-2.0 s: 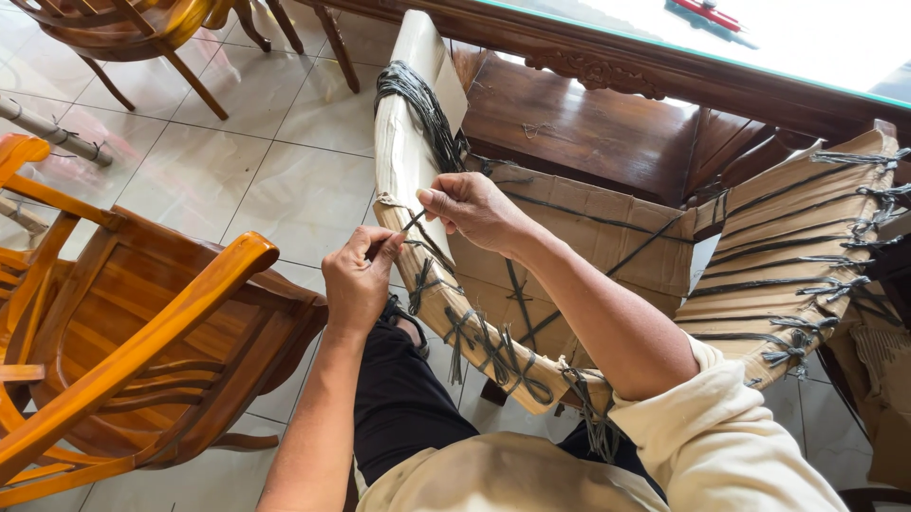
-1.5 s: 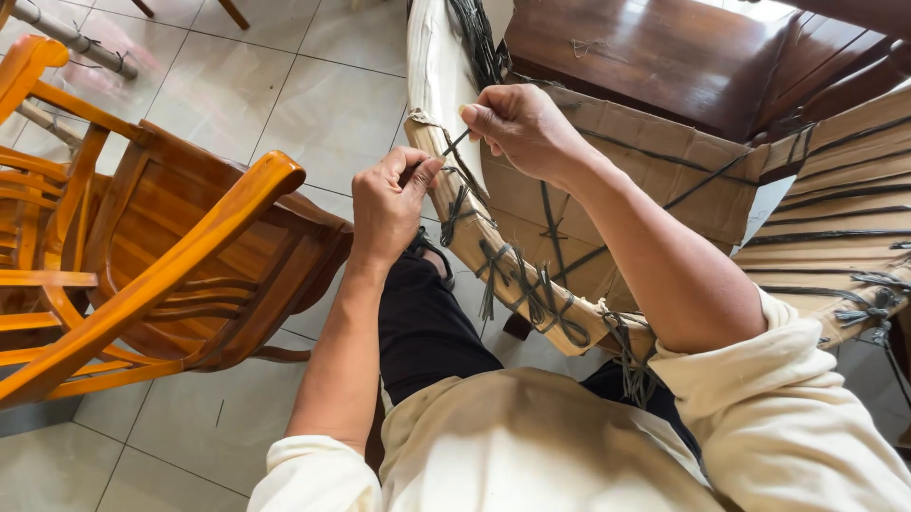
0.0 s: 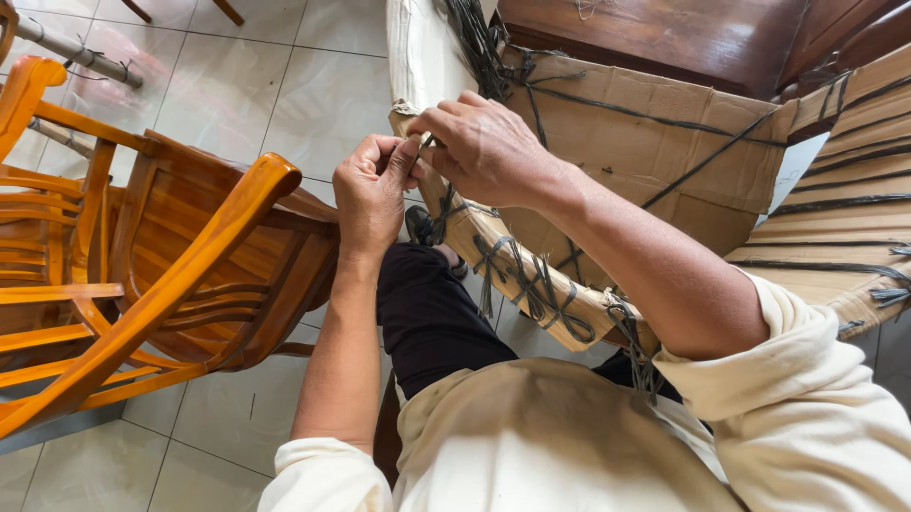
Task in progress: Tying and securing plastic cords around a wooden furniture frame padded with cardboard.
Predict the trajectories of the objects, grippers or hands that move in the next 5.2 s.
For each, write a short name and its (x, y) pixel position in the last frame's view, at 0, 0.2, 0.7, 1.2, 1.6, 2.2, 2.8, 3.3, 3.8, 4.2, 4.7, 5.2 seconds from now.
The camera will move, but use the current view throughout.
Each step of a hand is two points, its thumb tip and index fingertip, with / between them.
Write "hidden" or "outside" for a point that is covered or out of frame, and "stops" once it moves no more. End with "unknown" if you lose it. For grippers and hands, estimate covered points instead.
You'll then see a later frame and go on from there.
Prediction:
short dark grey plastic cord: (427, 144) (424, 153) (413, 167) (415, 184) (421, 180) (448, 175) (441, 166) (447, 163) (452, 156) (449, 154) (456, 159) (463, 150)
left hand: (418, 143)/(419, 152) (417, 137)/(417, 151) (404, 125)/(409, 149) (411, 123)/(414, 144) (369, 128)/(376, 142) (430, 174)/(419, 172) (422, 180)/(407, 199) (436, 151)/(436, 171) (440, 161)/(446, 152) (399, 159)/(407, 166) (435, 163)/(433, 186) (441, 154)/(444, 161)
right hand: (437, 153)/(418, 132) (433, 141)/(438, 136) (420, 161)/(419, 152) (430, 164)/(439, 171) (428, 168)/(424, 184) (429, 164)/(427, 174) (452, 150)/(459, 159) (457, 149)/(465, 164) (472, 143)/(481, 159) (465, 136)/(480, 150) (473, 149)/(489, 158) (473, 132)/(493, 147)

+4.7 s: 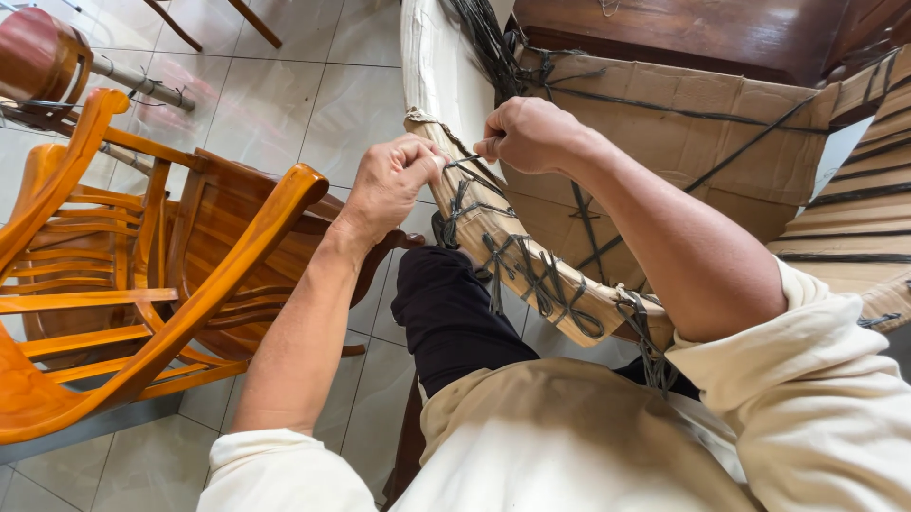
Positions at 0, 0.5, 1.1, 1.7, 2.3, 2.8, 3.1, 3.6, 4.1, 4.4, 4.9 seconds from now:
short dark grey plastic cord: (461, 161) (465, 152) (463, 154) (444, 146) (434, 146) (432, 139) (431, 144) (434, 157) (441, 163) (441, 163) (447, 168)
left hand: (439, 165)/(438, 187) (444, 156)/(448, 163) (453, 171)/(454, 154) (459, 160)/(458, 155) (432, 151)/(409, 123) (439, 169)/(405, 130) (440, 170)/(411, 137) (436, 171)/(410, 135) (431, 164)/(433, 158) stops
right hand: (478, 151)/(495, 159) (476, 134)/(496, 147) (475, 143)/(486, 150) (446, 140)/(435, 144) (446, 162)/(446, 158) (447, 150)/(447, 145) (442, 155)/(439, 143) (438, 159)/(431, 150) (445, 159)/(451, 169) (444, 157)/(448, 166) (445, 160)/(447, 157)

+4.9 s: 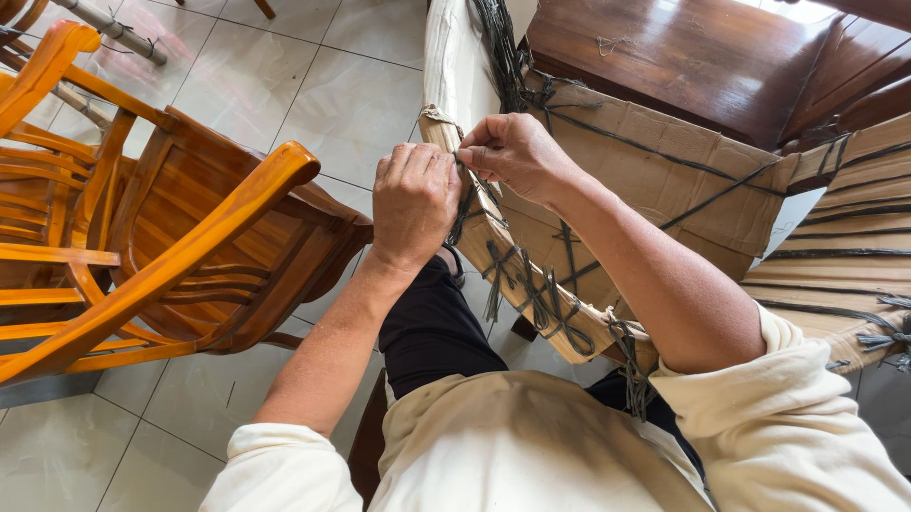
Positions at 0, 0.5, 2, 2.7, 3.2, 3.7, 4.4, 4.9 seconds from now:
left hand: (455, 160)/(449, 160) (441, 166)/(438, 168) (452, 229)/(462, 213) (637, 246)/(651, 212) (494, 103)/(477, 89) (489, 106)/(477, 98) (493, 109)/(487, 104) (486, 101)/(483, 99)
right hand: (462, 158)/(464, 156) (473, 160)/(476, 162) (496, 121)/(497, 126) (482, 141)/(480, 148) (472, 170)/(468, 171) (477, 174)/(470, 174) (515, 130)/(508, 144) (520, 1)/outside

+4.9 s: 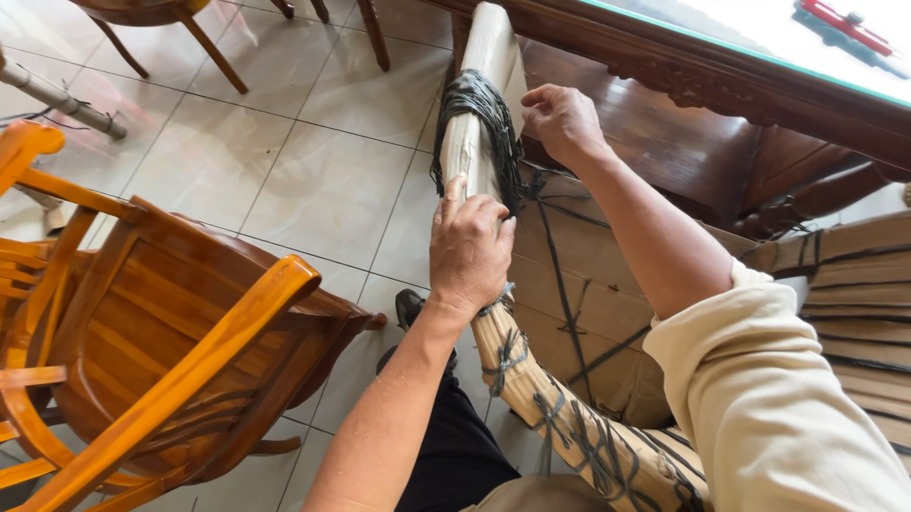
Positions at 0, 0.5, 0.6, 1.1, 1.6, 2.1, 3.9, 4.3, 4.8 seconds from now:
long dark grey plastic cord: hidden (501, 76) (518, 50) (673, 48) (868, 226) (773, 244) (697, 179) (710, 247) (731, 221)
left hand: (509, 221)/(505, 218) (504, 221)/(501, 218) (504, 220)/(501, 216) (503, 219)/(500, 224) (504, 220)/(501, 220) (737, 302)/(730, 278) (684, 200)/(679, 175) (731, 236)/(735, 228) (722, 231)/(718, 229)
right hand: (528, 111)/(524, 105) (528, 94)/(523, 93) (544, 70)/(538, 69) (747, 61)/(764, 33) outside (826, 187)/(821, 154) (851, 201)/(825, 207) (736, 220)/(739, 223) (764, 202)/(762, 214)

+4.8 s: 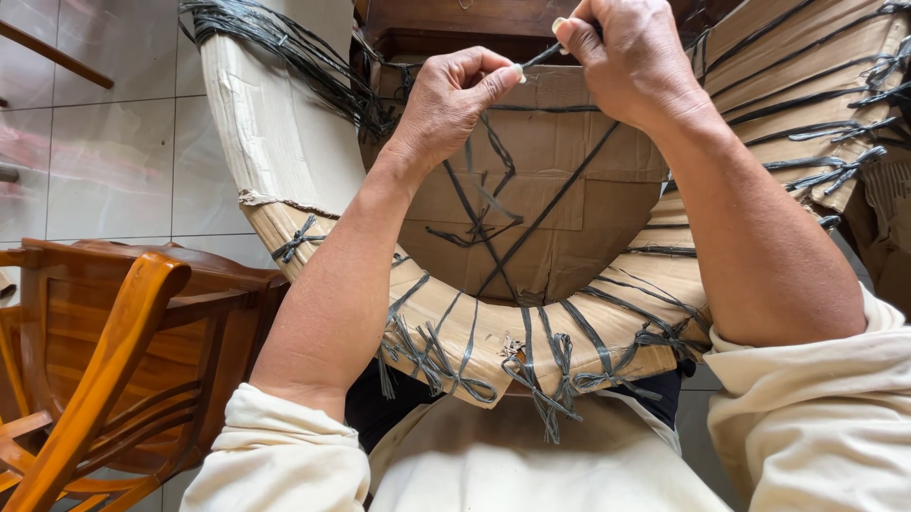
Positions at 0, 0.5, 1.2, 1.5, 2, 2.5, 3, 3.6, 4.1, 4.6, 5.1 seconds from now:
long dark grey plastic cord: (532, 63) (528, 62) (525, 88) (511, 105) (513, 132) (512, 143) (514, 123) (505, 149) (521, 108) (505, 70) (494, 52)
left hand: (518, 78)/(520, 77) (511, 74)/(514, 82) (517, 111)/(520, 103) (513, 122)/(516, 109) (515, 106)/(521, 124) (522, 127)/(520, 135) (525, 135)/(508, 139) (533, 130)/(516, 136) (529, 128)/(516, 138) (471, 31)/(486, 50) (372, 4)/(391, 12)
right hand: (562, 27)/(568, 43) (580, 3)/outside (538, 45)/(555, 94) (527, 59)/(555, 120) (520, 52)/(550, 125) (518, 69)/(549, 131) (515, 69)/(547, 132) (520, 53)/(546, 118) outside/(562, 45) (518, 58)/(509, 60) (515, 60)/(519, 62)

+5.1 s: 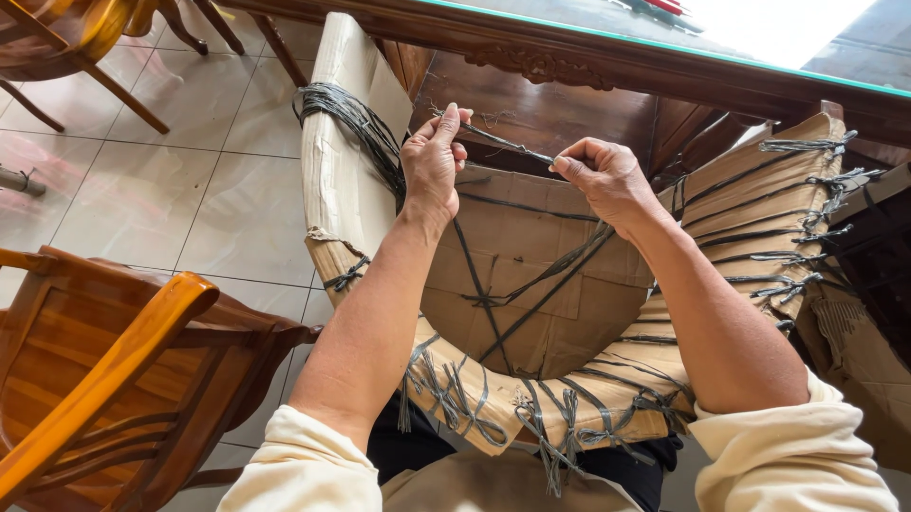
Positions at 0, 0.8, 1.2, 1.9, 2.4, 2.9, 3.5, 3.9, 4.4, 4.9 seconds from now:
long dark grey plastic cord: (538, 156) (542, 156) (551, 162) (553, 159) (562, 149) (609, 112) (584, 135) (584, 135) (601, 124) (558, 175)
left hand: (451, 106)/(462, 114) (449, 106)/(453, 118) (453, 112)/(467, 110) (472, 103)/(470, 111) (509, 134)/(509, 170) (415, 110)/(429, 129) (450, 105)/(462, 107) (496, 144)/(498, 155) (446, 123)/(455, 144) (539, 179)/(535, 188)
right hand: (555, 165)/(557, 167) (556, 167)/(558, 164) (571, 156)/(568, 179) (580, 154)/(577, 178) (587, 139)/(585, 164) (645, 112)/(633, 140) (614, 129)/(608, 155) (616, 128)/(610, 153) (633, 122)/(624, 148) (580, 165)/(578, 182)

